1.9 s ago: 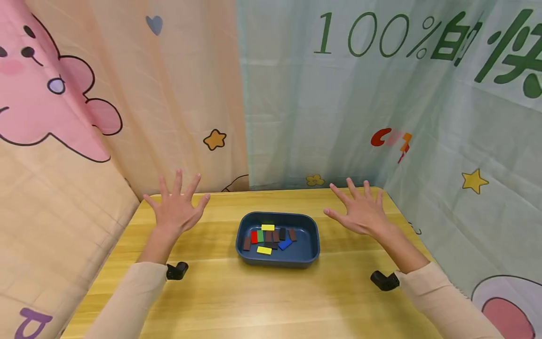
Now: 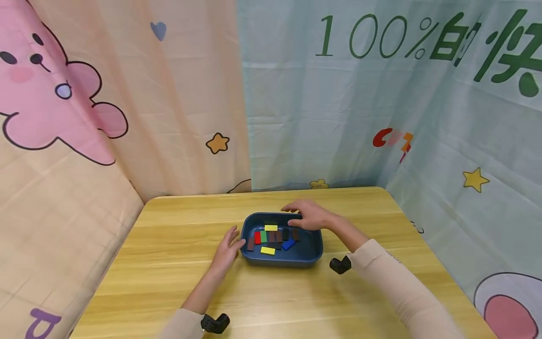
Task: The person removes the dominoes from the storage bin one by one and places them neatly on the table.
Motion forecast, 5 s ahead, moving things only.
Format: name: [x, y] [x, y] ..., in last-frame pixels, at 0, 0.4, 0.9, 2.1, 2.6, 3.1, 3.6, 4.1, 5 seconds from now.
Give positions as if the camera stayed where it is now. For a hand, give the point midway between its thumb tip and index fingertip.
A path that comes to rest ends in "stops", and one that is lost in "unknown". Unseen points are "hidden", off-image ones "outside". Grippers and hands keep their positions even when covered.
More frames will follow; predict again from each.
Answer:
blue domino: [289, 244] [289, 244] [285, 251] [308, 219] [320, 218] [329, 225] [329, 232] stops
left hand: [238, 233] [241, 247] stops
right hand: [283, 218] [283, 242] [283, 251] [308, 219] [320, 217] [328, 225] [329, 232] [329, 233] [324, 220]

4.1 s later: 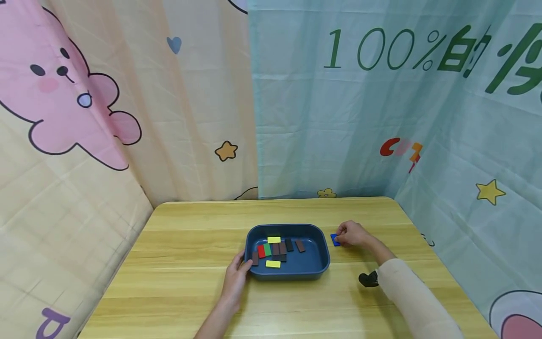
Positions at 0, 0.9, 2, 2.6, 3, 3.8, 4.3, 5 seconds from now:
brown domino: [301, 246] [301, 246] [301, 246] [301, 246] [301, 248] [298, 246] [296, 245] [303, 227]
right hand: [336, 241] [331, 227] [289, 232] [287, 244] [292, 246] [297, 255] [294, 249] [302, 231]

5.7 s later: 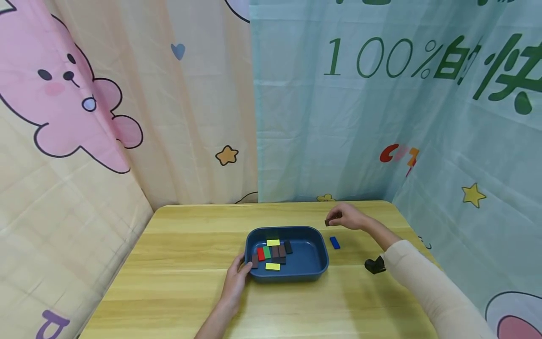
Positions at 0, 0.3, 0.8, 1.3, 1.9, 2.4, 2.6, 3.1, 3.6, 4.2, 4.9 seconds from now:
brown domino: [327, 223] [333, 223] [344, 230] [347, 243] stops
right hand: [326, 224] [334, 225] [344, 232] [347, 243] [348, 246] [348, 241] [344, 237] [329, 228] [309, 229] [290, 241] [288, 256]

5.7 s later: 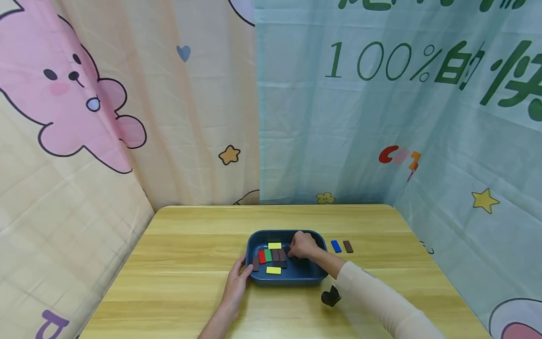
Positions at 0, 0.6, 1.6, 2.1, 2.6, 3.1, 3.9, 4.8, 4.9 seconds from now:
black domino: [288, 250] [287, 252] [292, 247] [301, 241] [308, 232] [323, 230] [351, 231] [359, 244] [359, 243]
right hand: [290, 257] [291, 256] [291, 251] [299, 243] [308, 237] [323, 233] [351, 235] [361, 246] [361, 246]

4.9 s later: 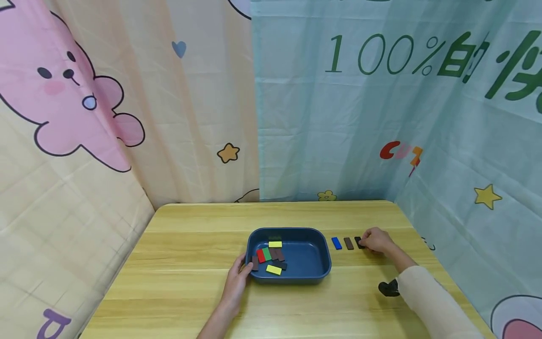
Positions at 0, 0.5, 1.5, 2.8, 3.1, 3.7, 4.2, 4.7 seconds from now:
right hand: [361, 244] [355, 236] [334, 230] [299, 236] [291, 239] [279, 246] stops

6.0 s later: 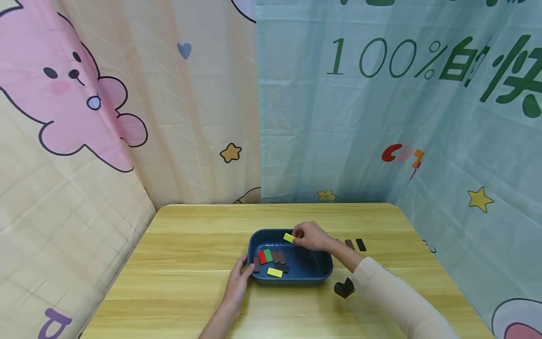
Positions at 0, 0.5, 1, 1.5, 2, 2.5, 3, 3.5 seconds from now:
yellow domino: [290, 238] [296, 232] [306, 228] [321, 227] [348, 228] [365, 235] [370, 242] [369, 242]
right hand: [292, 241] [299, 238] [308, 234] [323, 231] [349, 234] [368, 240] [372, 248] [373, 249]

